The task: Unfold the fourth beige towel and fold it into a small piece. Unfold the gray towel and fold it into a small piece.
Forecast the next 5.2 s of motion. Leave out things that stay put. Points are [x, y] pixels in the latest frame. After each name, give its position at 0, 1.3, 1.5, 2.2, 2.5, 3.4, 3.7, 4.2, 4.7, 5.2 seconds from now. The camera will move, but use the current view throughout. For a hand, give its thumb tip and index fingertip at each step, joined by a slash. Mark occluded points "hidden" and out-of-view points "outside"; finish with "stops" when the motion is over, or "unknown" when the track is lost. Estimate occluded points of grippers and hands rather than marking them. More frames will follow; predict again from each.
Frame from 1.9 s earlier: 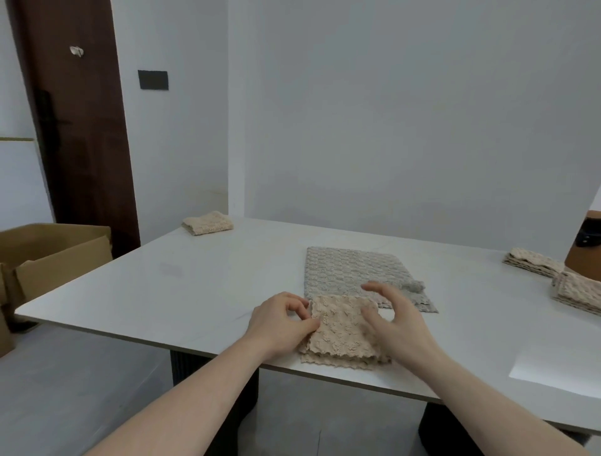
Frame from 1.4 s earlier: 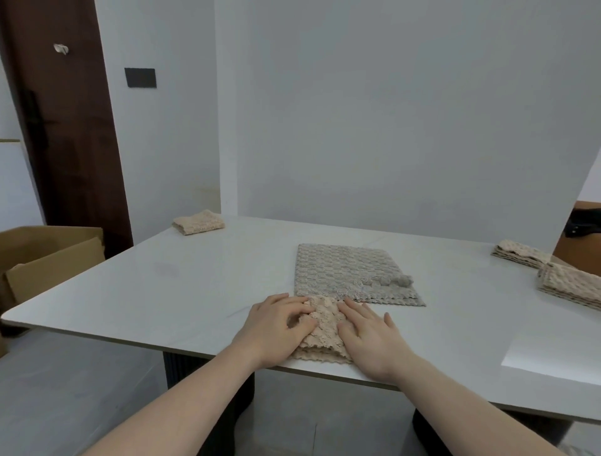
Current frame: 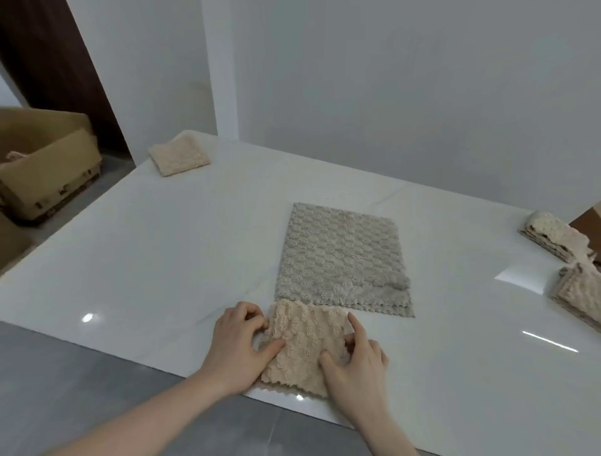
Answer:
beige textured towel: [305, 347] [88, 276] [69, 264] [11, 209] outside [111, 183] [132, 196] [127, 189] stops
left hand: [286, 342]/[269, 336] outside outside outside outside [49, 160]/[74, 156] [83, 176]/[106, 179] [75, 173]/[99, 178] [60, 190]/[84, 186] [118, 219]/[145, 216]
right hand: [323, 352]/[347, 314] [61, 247]/[74, 241] [33, 232]/[46, 228] outside outside [105, 153]/[121, 153] [129, 162]/[144, 166] [123, 161]/[147, 164] [127, 201]/[151, 189] [203, 242]/[224, 222]

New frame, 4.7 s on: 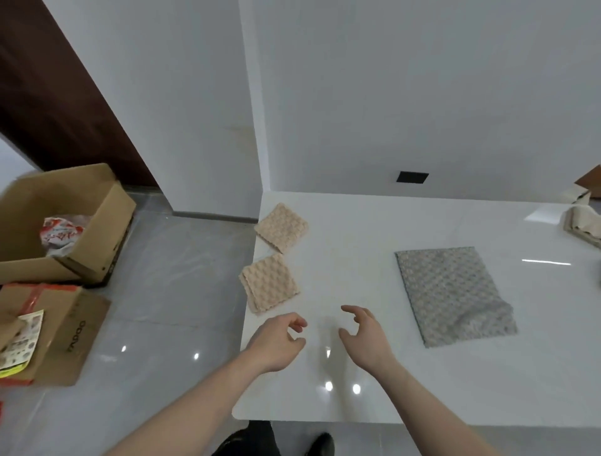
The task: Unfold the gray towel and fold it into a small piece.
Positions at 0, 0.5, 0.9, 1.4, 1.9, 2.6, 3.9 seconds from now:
gray textured towel: [453, 293] [453, 293] [453, 293] [453, 293] [452, 294] [445, 289] [454, 281]
left hand: [303, 338]/[307, 325] [367, 356]/[370, 341] [446, 365]/[442, 348] [470, 377]/[463, 361] [463, 351]/[462, 337] [444, 336]/[451, 339] [449, 327]/[456, 326]
right hand: [344, 329]/[343, 307] [430, 357]/[427, 333] [504, 364]/[491, 340] [551, 376]/[536, 351] [517, 344]/[503, 324] [496, 338]/[497, 337] [528, 327]/[524, 334]

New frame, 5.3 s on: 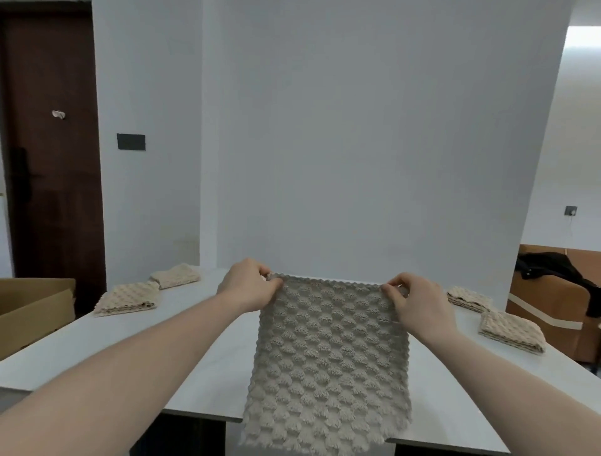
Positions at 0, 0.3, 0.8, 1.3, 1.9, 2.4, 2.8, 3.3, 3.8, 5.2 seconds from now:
gray textured towel: [331, 362] [331, 361] [331, 359] [331, 372] [331, 379] [339, 378] [334, 379] [338, 378] [341, 378] [315, 373]
left hand: [282, 277]/[272, 290] [285, 284]/[288, 296] [283, 307]/[289, 303] [277, 352]/[288, 337] [277, 391]/[283, 376] [350, 373]/[346, 347] [346, 380]/[333, 351] [303, 368]/[291, 343] [296, 366]/[291, 343] [298, 365]/[292, 368]
right hand: [383, 283]/[387, 289] [381, 293]/[379, 296] [385, 312]/[375, 309] [394, 359]/[382, 359] [393, 403]/[390, 408] [383, 374]/[395, 363] [381, 379]/[386, 372] [397, 374]/[400, 374] [399, 352]/[399, 347] [331, 373]/[330, 356]

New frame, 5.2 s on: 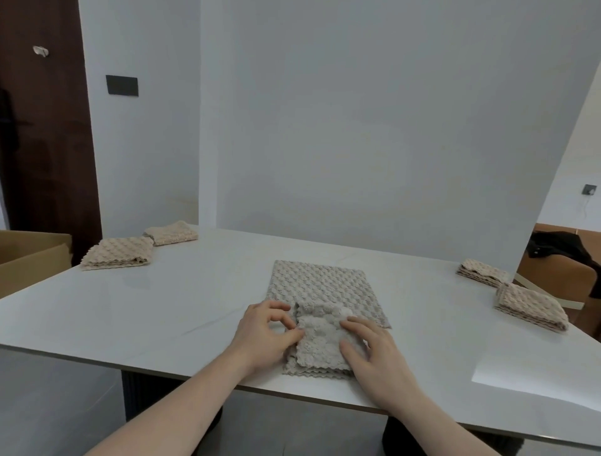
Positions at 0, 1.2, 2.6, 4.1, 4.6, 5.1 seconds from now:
gray textured towel: [321, 339] [318, 341] [325, 389] [473, 363] [556, 385] [585, 404]
left hand: [304, 330]/[297, 333] [290, 321]/[283, 313] [310, 306]/[310, 299] [500, 294]/[487, 282] outside/[592, 309] outside
right hand: [341, 341]/[339, 323] [342, 336]/[351, 312] [356, 325]/[351, 322] [553, 283]/[540, 279] outside outside

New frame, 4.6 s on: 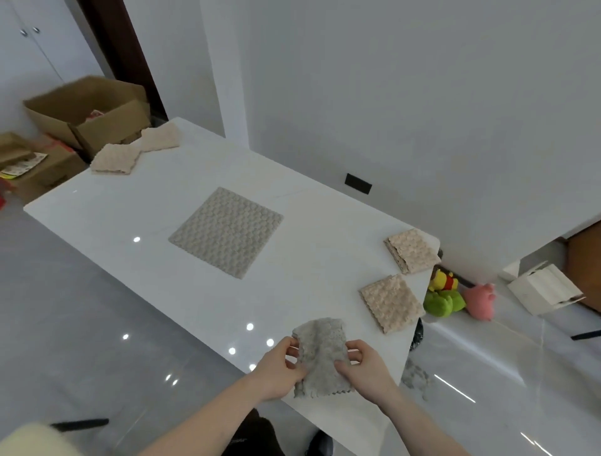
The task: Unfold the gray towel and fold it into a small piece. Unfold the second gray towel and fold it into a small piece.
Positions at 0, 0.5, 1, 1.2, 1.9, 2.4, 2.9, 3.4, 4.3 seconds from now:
gray textured towel: [322, 357] [347, 373] [361, 380] [362, 381] [350, 385] [359, 364] stops
left hand: [312, 363]/[305, 347] [338, 387]/[325, 362] [357, 411]/[349, 388] [361, 405]/[352, 372] [304, 397]/[300, 362] [218, 329]/[228, 305] [175, 313]/[189, 292] [132, 258]/[149, 242] [146, 225]/[166, 214]
right hand: [336, 362]/[340, 351] [365, 383]/[368, 369] [383, 385]/[389, 364] [385, 386]/[379, 354] [358, 372]/[353, 351] [267, 314]/[266, 293] [227, 316]/[227, 294] [181, 270]/[188, 251] [191, 247]/[199, 232]

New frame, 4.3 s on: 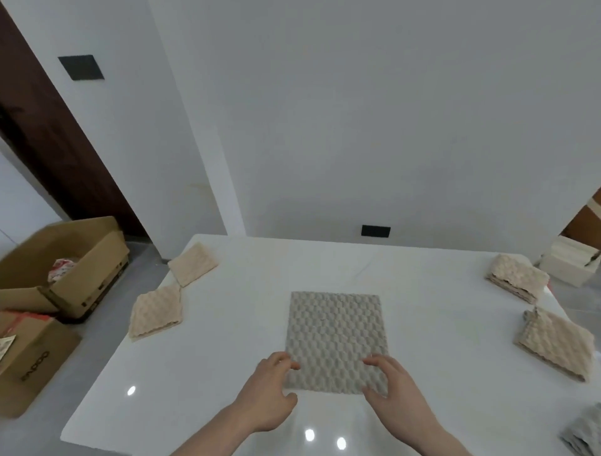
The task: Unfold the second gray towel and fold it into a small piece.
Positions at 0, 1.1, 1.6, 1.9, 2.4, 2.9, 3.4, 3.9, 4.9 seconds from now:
gray textured towel: [336, 340] [334, 347] [332, 351] [333, 356] [333, 360] [322, 396] [314, 418] [331, 413] [329, 412]
left hand: [293, 391]/[301, 363] [292, 392]/[299, 377] [288, 395]/[294, 382] [283, 393]/[291, 387] [288, 403]/[289, 400] [252, 432]/[260, 431] [215, 447]/[210, 450] [254, 403]/[258, 414] [266, 418]/[265, 416]
right hand: [366, 394]/[361, 367] [359, 408]/[355, 385] [368, 417]/[366, 396] [374, 417]/[366, 412] [378, 415]/[366, 405] outside outside [389, 421]/[396, 427] outside

